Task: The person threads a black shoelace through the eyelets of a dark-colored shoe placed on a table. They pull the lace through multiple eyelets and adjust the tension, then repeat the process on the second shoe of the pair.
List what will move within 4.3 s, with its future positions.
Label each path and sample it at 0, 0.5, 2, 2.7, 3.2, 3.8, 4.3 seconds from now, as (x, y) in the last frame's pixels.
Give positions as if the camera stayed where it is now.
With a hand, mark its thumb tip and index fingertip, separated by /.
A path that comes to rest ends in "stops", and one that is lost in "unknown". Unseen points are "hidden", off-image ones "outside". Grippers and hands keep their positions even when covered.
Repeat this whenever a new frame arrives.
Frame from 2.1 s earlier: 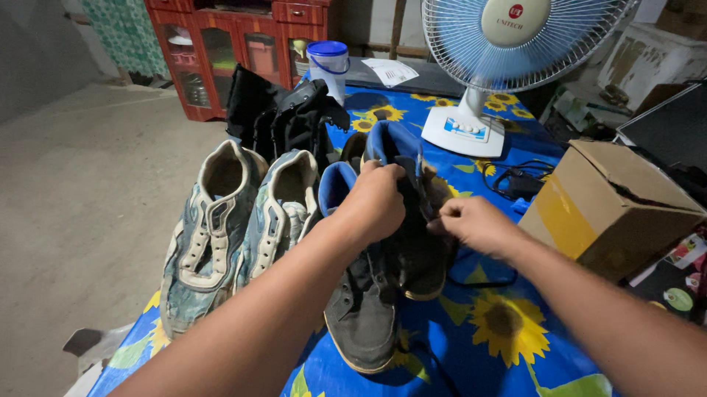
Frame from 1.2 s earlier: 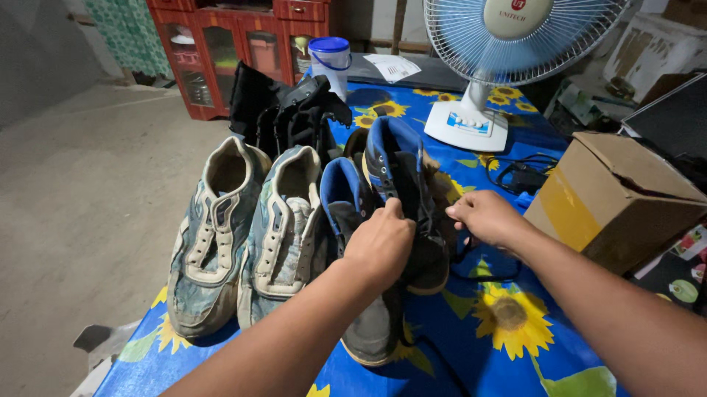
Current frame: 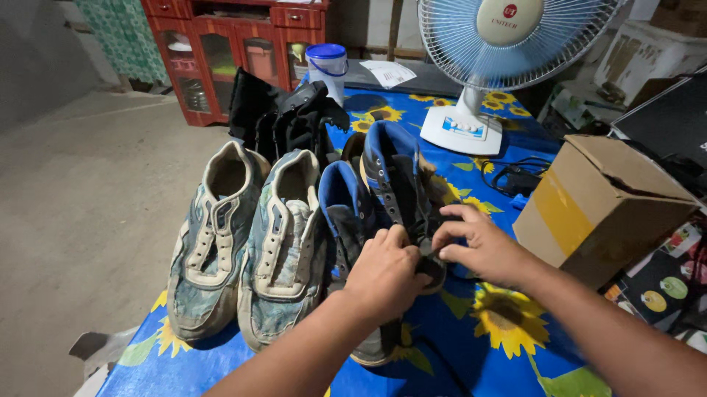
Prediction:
black shoelace: (433, 251) (434, 243) (433, 243) (437, 247) (442, 243) (438, 245) (462, 250)
left hand: (425, 281)/(413, 266) (417, 256)/(411, 249) (419, 262)/(408, 247) (427, 255)/(426, 245) (405, 249)/(403, 255) (422, 253)/(416, 265) (414, 243)/(410, 260)
right hand: (443, 257)/(438, 249) (461, 250)/(453, 233) (451, 250)/(452, 246) (447, 247)/(455, 253) (470, 241)/(473, 241) (457, 242)/(459, 246) (501, 255)/(506, 249)

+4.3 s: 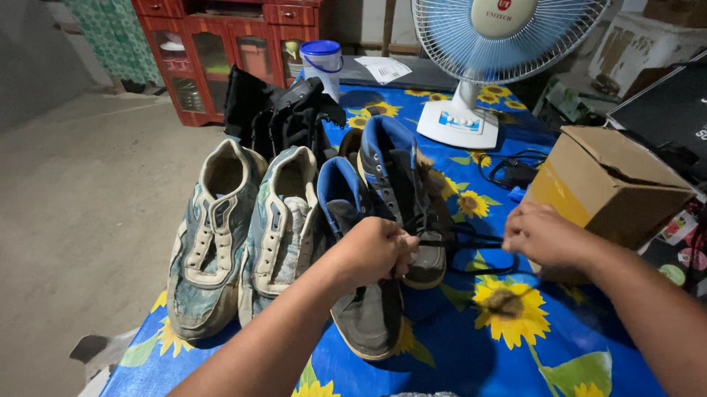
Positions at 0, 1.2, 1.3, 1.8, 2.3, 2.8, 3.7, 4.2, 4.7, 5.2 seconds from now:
black shoelace: (462, 244) (461, 257) (457, 267) (466, 247) (461, 270) (458, 266) (452, 264) (450, 273) stops
left hand: (414, 238)/(410, 256) (432, 238)/(427, 253) (439, 239)/(432, 256) (417, 231)/(414, 244) (428, 234)/(426, 245) (421, 233)/(420, 241) (416, 224)/(407, 229) (403, 236)/(387, 232) (389, 208)/(411, 189) (380, 205)/(394, 200)
right hand: (501, 248)/(506, 242) (473, 254)/(461, 231) (455, 253)/(446, 241) (489, 241)/(497, 235) (452, 241)/(454, 247) (445, 242)/(438, 231) (431, 225)/(431, 222) (424, 214)/(422, 212) (421, 214)/(415, 210) (423, 214)/(412, 206)

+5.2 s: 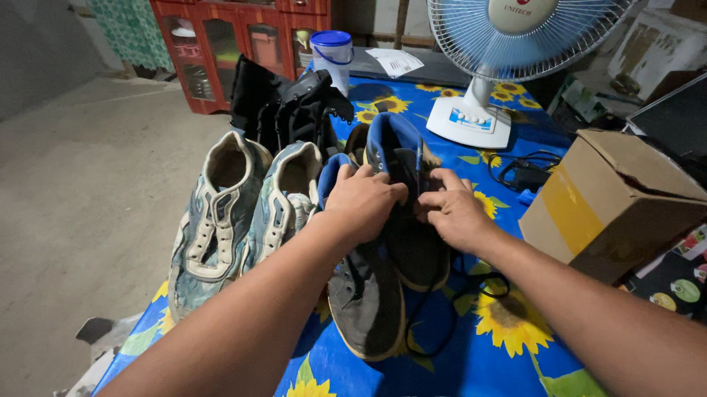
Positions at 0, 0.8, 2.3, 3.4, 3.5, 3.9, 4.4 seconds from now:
left hand: (386, 206)/(400, 202) (383, 217)/(393, 207) (402, 212)/(401, 206) (380, 216)/(389, 208) (378, 216)/(388, 208) (380, 215)/(391, 203) (387, 231)/(381, 225)
right hand: (429, 217)/(418, 208) (425, 217)/(412, 209) (423, 209)/(420, 204) (414, 218)/(405, 211) (413, 221)/(405, 213) stops

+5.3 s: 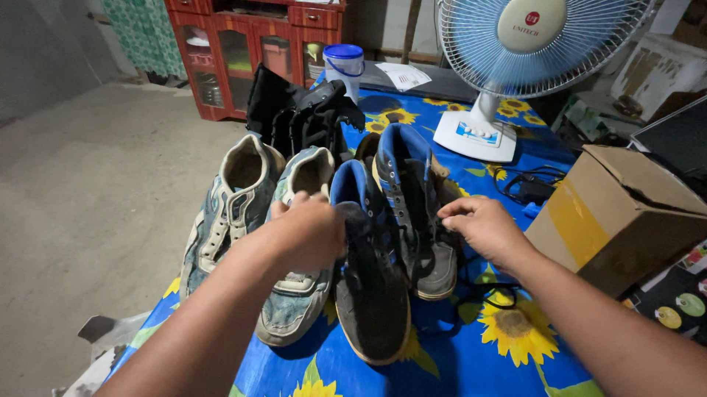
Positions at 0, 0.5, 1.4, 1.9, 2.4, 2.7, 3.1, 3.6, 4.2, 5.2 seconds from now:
black shoelace: (462, 276) (470, 285) (468, 272) (477, 271) (458, 256) (454, 253) (442, 247) (450, 244) (428, 249) (446, 242)
left hand: (345, 252)/(336, 239) (400, 238)/(394, 228) (353, 313)/(338, 285) (398, 231)/(398, 226) (351, 300)/(346, 280) (400, 238)/(398, 226) (389, 227)/(387, 216) (402, 228)/(398, 209) (378, 243)/(369, 229) (373, 242)/(371, 227)
right hand: (447, 224)/(442, 216) (438, 233)/(443, 227) (479, 215)/(485, 205) (472, 224)/(473, 216) (470, 225)/(471, 216) (454, 238)/(459, 230) (449, 252)/(456, 244) (459, 234)/(464, 230) (440, 255)/(448, 242) (468, 218)/(470, 208)

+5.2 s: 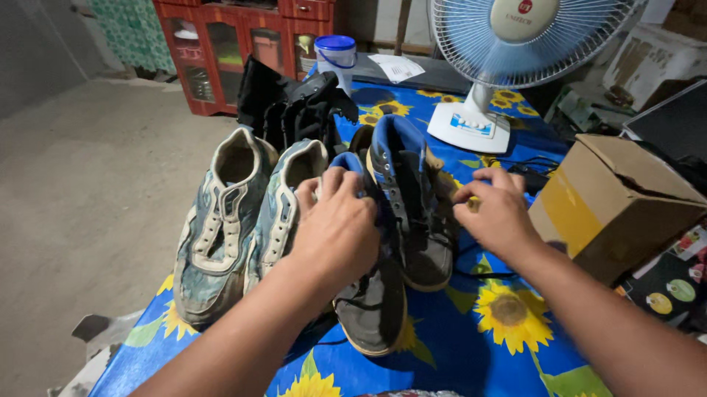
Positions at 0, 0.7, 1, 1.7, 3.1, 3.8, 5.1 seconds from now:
black shoelace: (440, 232) (423, 231) (422, 227) (426, 224) stops
left hand: (367, 233)/(366, 218) (378, 221)/(379, 212) (380, 214)/(379, 207) (382, 215)/(382, 206) (382, 215)/(380, 204) (374, 216)/(370, 206) (406, 219)/(409, 216)
right hand: (461, 208)/(463, 198) (433, 237)/(440, 218) (435, 230)/(441, 211) (440, 222)/(441, 217) (448, 223)/(445, 216) (447, 223)/(450, 216) (443, 211)/(445, 204)

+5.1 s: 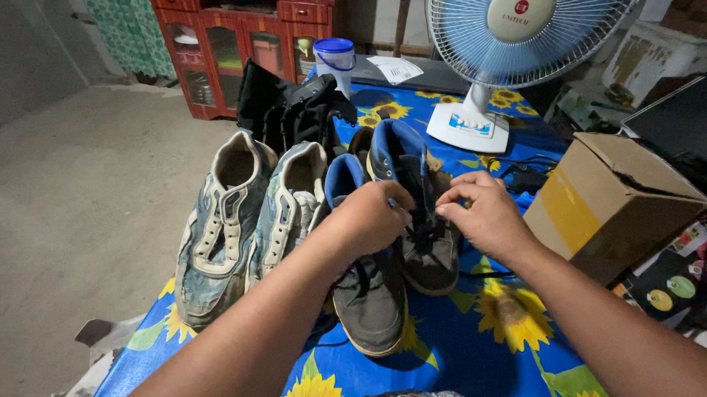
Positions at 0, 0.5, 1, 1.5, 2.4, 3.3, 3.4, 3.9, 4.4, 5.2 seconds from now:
black shoelace: (426, 229) (428, 223) (428, 227) (446, 212) (430, 245) (450, 225) (451, 224) (462, 217) (463, 226) (452, 230)
left hand: (404, 220)/(408, 217) (396, 218)/(424, 194) (415, 217)/(437, 197) (422, 225)/(415, 214) (429, 211)/(424, 211) (433, 200)/(434, 195) (429, 201)/(432, 197) (426, 232)/(426, 231) (376, 283)/(373, 279) (453, 213)/(452, 220)
right hand: (442, 211)/(444, 204) (440, 211)/(439, 208) (431, 211)/(438, 208) (461, 198)/(461, 191) (444, 244)/(430, 212) (457, 201)/(443, 189) (457, 204)/(441, 183) (468, 181)/(456, 183) (511, 184)/(504, 184) (467, 179)/(456, 185)

